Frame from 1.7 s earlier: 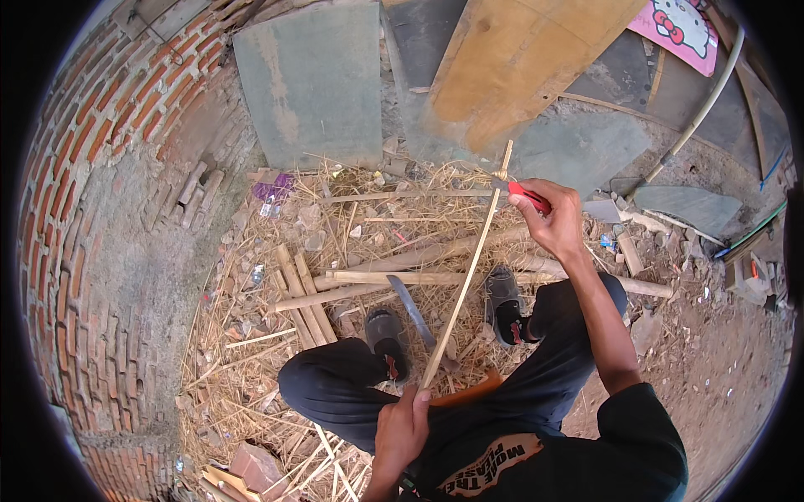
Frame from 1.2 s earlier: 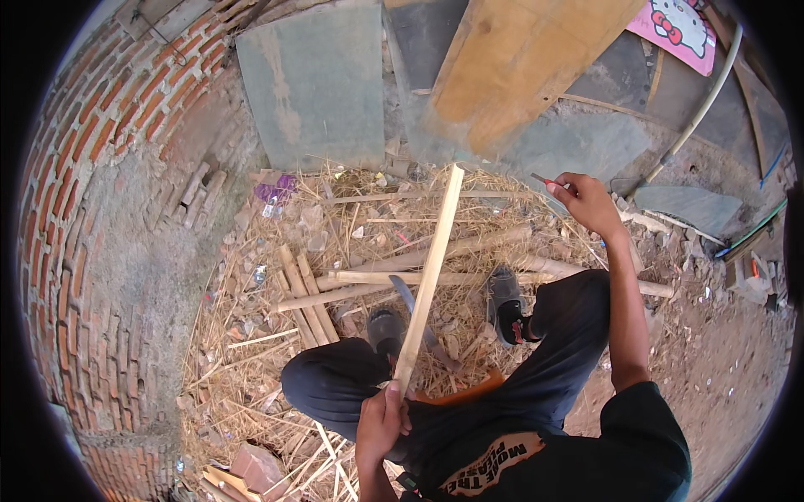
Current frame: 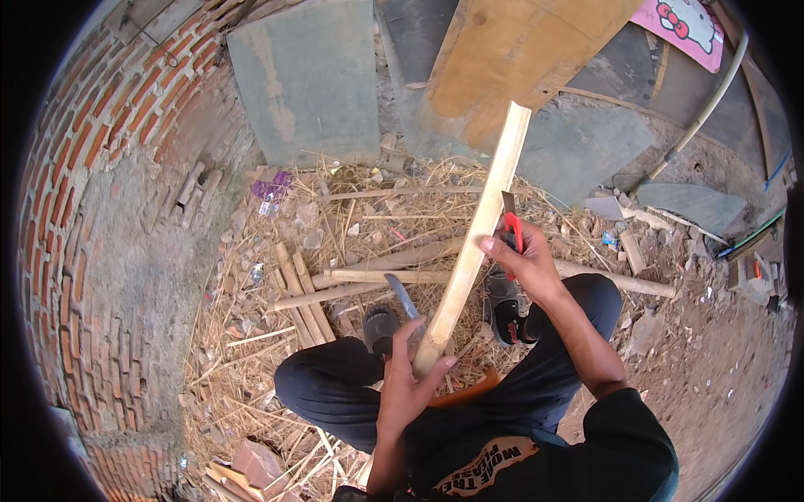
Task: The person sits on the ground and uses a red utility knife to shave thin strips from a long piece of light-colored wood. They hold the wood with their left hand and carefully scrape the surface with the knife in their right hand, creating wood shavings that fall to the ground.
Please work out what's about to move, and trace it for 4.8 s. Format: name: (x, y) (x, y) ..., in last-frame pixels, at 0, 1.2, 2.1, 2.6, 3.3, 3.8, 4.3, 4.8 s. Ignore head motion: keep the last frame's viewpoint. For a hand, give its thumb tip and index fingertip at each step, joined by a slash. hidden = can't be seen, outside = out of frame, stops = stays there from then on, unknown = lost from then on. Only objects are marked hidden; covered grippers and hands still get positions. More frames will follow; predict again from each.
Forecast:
long split bamboo strip: (460, 286) (438, 280) (443, 279) (469, 313) (447, 289) (448, 296) (459, 316) (443, 296)
red utility knife: (513, 225) (448, 337) (454, 324) (576, 159) (454, 338) (481, 292) (587, 152) (448, 341)
left hand: (448, 357)/(425, 322) (433, 354)/(429, 336) (436, 348)/(427, 345) (437, 390)/(419, 381) (443, 346)/(425, 339) (438, 352)/(422, 351) (427, 391)/(415, 389) (441, 349)/(419, 344)
right hand: (482, 241)/(480, 243) (449, 351)/(447, 326) (459, 322)/(460, 301) (570, 159)/(573, 152) (449, 350)/(453, 327) (473, 301)/(479, 283) (579, 158)/(578, 156) (447, 351)/(450, 330)

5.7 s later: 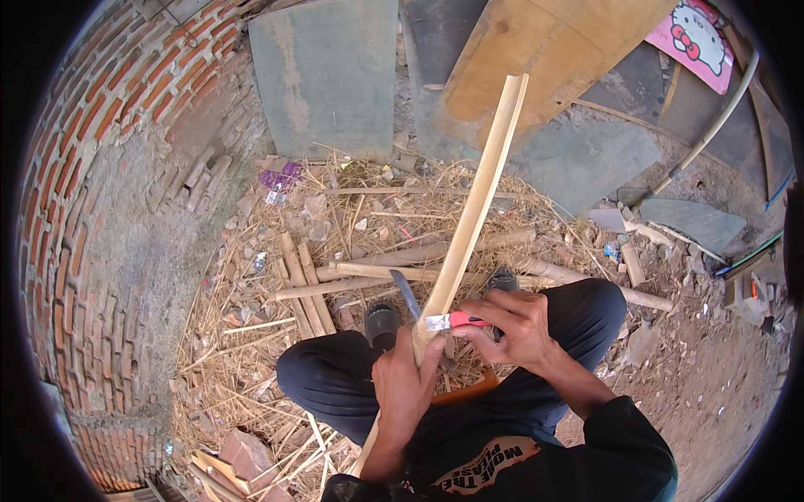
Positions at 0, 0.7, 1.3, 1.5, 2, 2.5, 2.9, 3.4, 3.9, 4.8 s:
long split bamboo strip: (450, 279) (456, 295) (446, 310) (427, 296) (450, 285) (451, 285) (474, 318) (455, 289) (455, 297) (447, 296)
red utility knife: (459, 320) (494, 273) (613, 108) (562, 185) (452, 328) (463, 312) (589, 154) (463, 324) (490, 281) (493, 285)
left hand: (443, 338)/(418, 339) (439, 359)/(418, 362) (418, 391)/(411, 389) (409, 366)/(412, 375) (440, 340)/(436, 336) (441, 343)/(429, 344) (442, 387)/(425, 386) (450, 345)/(425, 344) (446, 349)/(419, 353) (444, 348)/(418, 348)
right hand: (457, 330)/(463, 310) (487, 285)/(495, 264) (609, 109)/(610, 113) (552, 191)/(557, 181) (447, 340)/(452, 320) (465, 316)/(469, 297) (581, 162)/(584, 161) (461, 337)/(465, 317) (482, 294)/(489, 275) (483, 297)/(488, 279)

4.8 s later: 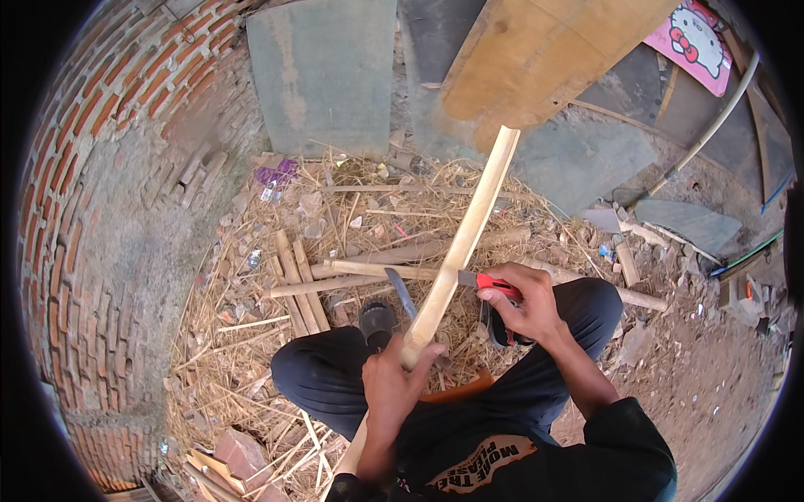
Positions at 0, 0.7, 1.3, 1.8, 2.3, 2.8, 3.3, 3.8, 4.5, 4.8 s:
long split bamboo strip: (442, 294) (452, 286) (464, 322) (443, 301) (451, 291) (450, 297) (465, 326) (441, 293) (452, 286) (451, 296)
red utility knife: (489, 282) (467, 313) (572, 177) (494, 288) (459, 322) (479, 293) (571, 177) (481, 303) (470, 307) (485, 286)
left hand: (440, 346)/(413, 346) (451, 345)/(422, 349) (445, 397)/(417, 391) (442, 355)/(414, 353) (454, 347)/(422, 341) (450, 356)/(420, 359) (447, 404)/(419, 392) (441, 354)/(419, 354) (450, 354)/(421, 354) (447, 362)/(418, 360)
right hand: (479, 295)/(484, 276) (464, 323)/(468, 305) (565, 177)/(570, 174) (486, 301)/(493, 281) (460, 333)/(461, 317) (473, 308)/(479, 290) (564, 176)/(569, 174) (474, 313)/(480, 296) (467, 319)/(473, 300) (479, 296)/(488, 278)

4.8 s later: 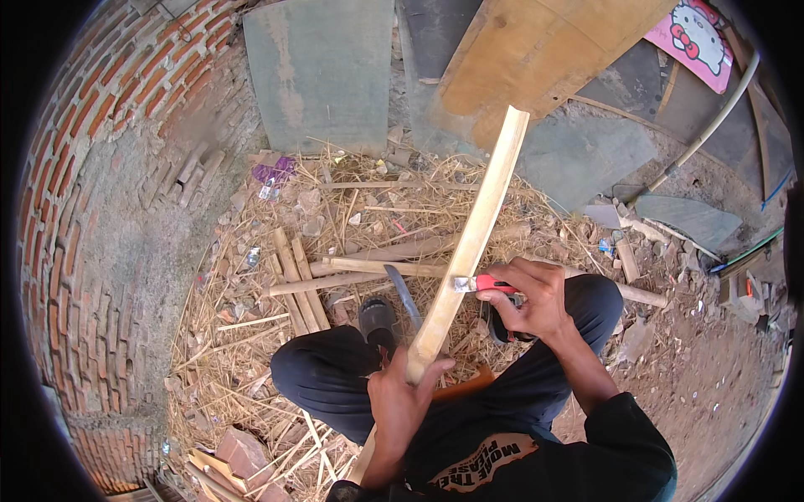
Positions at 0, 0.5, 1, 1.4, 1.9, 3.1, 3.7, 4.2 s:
long split bamboo strip: (451, 294) (455, 318) (420, 324) (428, 287) (446, 282) (452, 288) (460, 305) (434, 294)
red utility knife: (485, 284) (542, 195) (580, 155) (462, 311) (454, 319) (451, 329) (521, 230) (513, 246)
left hand: (447, 360)/(418, 358) (440, 398)/(415, 391) (410, 391)/(396, 397) (423, 346)/(409, 343) (438, 345)/(415, 346) (440, 346)/(433, 342) (434, 377)/(423, 380) (420, 358)/(409, 360)
right hand: (480, 294)/(488, 276) (533, 201)/(539, 190) (580, 160)/(579, 167) (459, 323)/(462, 304) (456, 332)/(457, 311) (452, 342)/(454, 320) (513, 237)/(519, 225) (503, 256)/(510, 241)

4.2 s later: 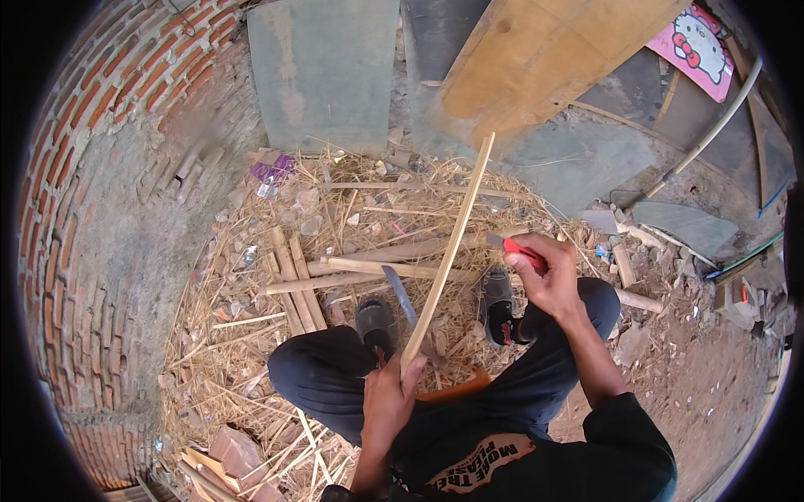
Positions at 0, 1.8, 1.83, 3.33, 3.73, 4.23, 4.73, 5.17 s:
long split bamboo strip: (435, 295) (451, 290) (451, 290) (442, 295) (446, 296) (443, 342) (389, 319) (392, 322)
red utility knife: (515, 248) (461, 319) (457, 321) (453, 328) (463, 316) (579, 183) (545, 196) (511, 204)
left hand: (420, 358)/(409, 361) (441, 343)/(427, 344) (442, 343)/(426, 344) (446, 352)/(415, 352) (448, 355)/(417, 354) (429, 407)/(400, 402) (377, 375)/(342, 375) (375, 379)/(339, 377)
right hand: (505, 258)/(512, 243) (457, 332)/(460, 313) (456, 333)/(459, 314) (452, 338)/(455, 320) (465, 323)/(467, 306) (570, 189)/(576, 188) (526, 208)/(537, 167) (502, 213)/(505, 196)

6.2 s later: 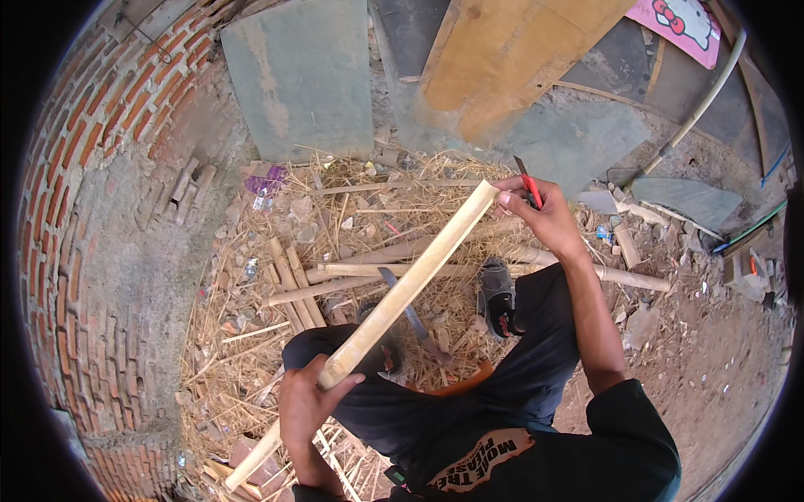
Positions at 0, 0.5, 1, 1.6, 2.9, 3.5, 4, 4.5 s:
long split bamboo strip: (374, 326) (371, 323) (375, 322) (361, 323) (246, 312) (257, 338) (259, 339) (234, 331)
red utility knife: (530, 184) (532, 185) (531, 183) (533, 184) (491, 219) (506, 221) (515, 214) (566, 176)
left hand: (361, 379)/(332, 373) (356, 375)/(327, 369) (362, 372)/(334, 367) (354, 368)/(325, 365) (116, 361)/(143, 343) (123, 379)/(142, 372) (126, 380)/(143, 376) (128, 402)/(143, 372)
right hand: (499, 199)/(495, 190) (502, 198)/(502, 199) (499, 198)/(498, 196) (504, 199)/(500, 192) (484, 225)/(486, 186) (492, 233)/(494, 216) (496, 222)/(493, 210) (541, 190)/(542, 164)

